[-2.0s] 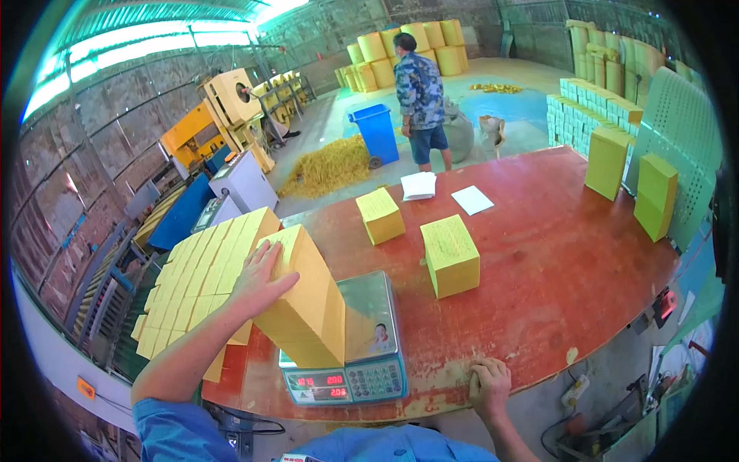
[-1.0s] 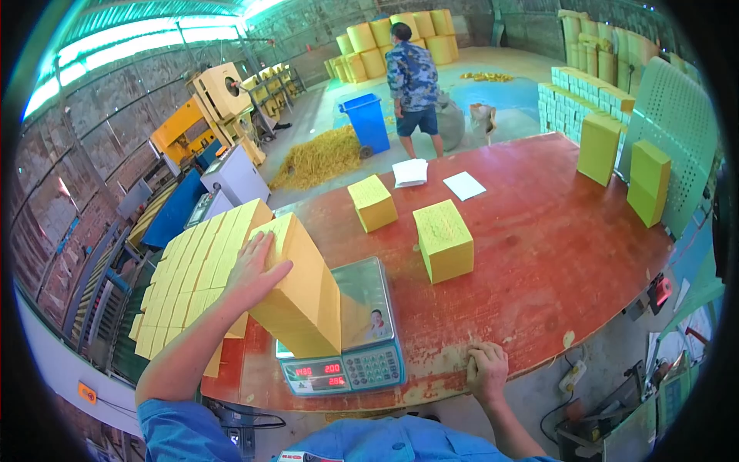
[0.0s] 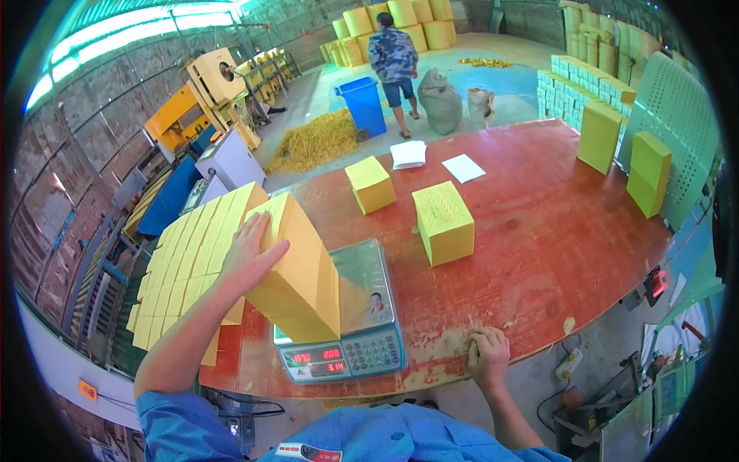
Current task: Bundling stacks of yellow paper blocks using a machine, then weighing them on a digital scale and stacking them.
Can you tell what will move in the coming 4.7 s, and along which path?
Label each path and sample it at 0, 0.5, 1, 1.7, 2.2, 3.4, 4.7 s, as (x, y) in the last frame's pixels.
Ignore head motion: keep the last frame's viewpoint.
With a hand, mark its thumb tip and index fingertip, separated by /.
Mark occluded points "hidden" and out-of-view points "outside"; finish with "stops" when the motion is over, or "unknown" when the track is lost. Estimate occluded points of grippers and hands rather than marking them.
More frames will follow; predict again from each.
left hand: (284, 248)/(262, 215) (323, 286)/(332, 248) (320, 438)/outside (359, 440)/outside (303, 424)/outside (167, 411)/outside (164, 401)/outside
right hand: (476, 344)/(475, 338) (477, 344)/(476, 338) (478, 342)/(477, 336) (480, 344)/(479, 337) (478, 345)/(477, 340) (489, 337)/(487, 334) (493, 336)/(491, 333)

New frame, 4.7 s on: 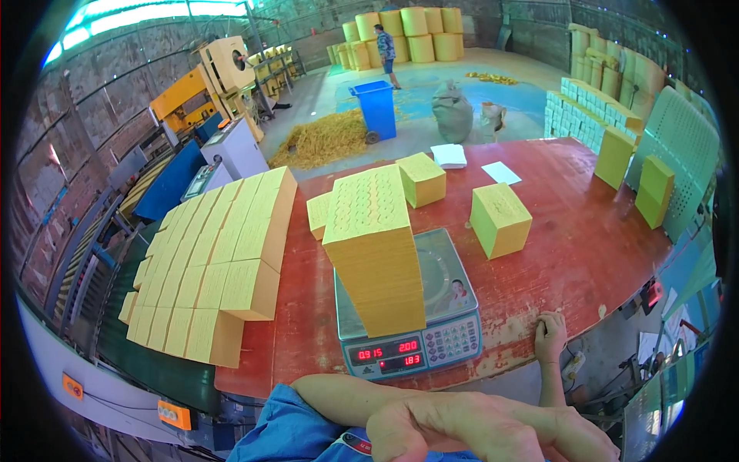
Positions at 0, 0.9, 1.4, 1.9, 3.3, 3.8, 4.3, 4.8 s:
left hand: (352, 450)/outside (373, 445)/outside outside (444, 202)/(458, 87) (278, 196)/(269, 172) (313, 356)/(305, 339) (324, 356)/(317, 339) (327, 355)/(319, 339)

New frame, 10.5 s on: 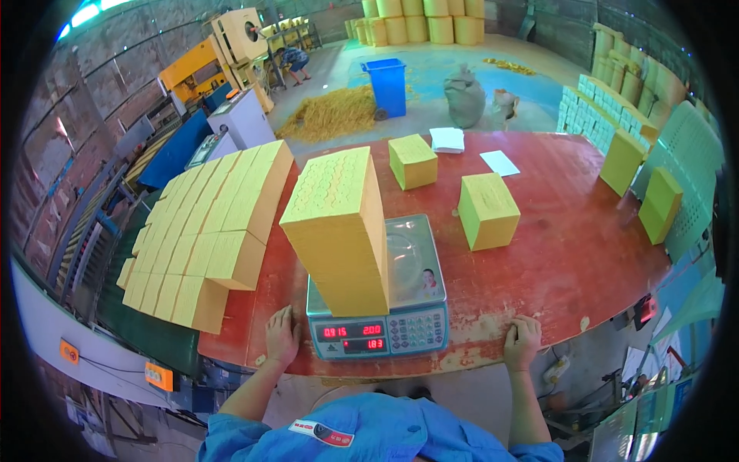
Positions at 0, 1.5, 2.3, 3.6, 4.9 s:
tall stack of yellow paper: (339, 233) (339, 233) (339, 233) (344, 228) (484, 289)
thin bunch of yellow paper sheets: hidden (340, 173) (465, 303) (493, 309) (493, 309)
left hand: (298, 326)/(289, 308) (309, 209)/(311, 194) (446, 360)/(445, 360) (290, 189)/(289, 181) (459, 273)/(465, 279)
right hand: (515, 327)/(515, 322) (518, 324)/(515, 319) (531, 314)/(508, 307) (416, 227)/(407, 221) (552, 310)/(538, 298)

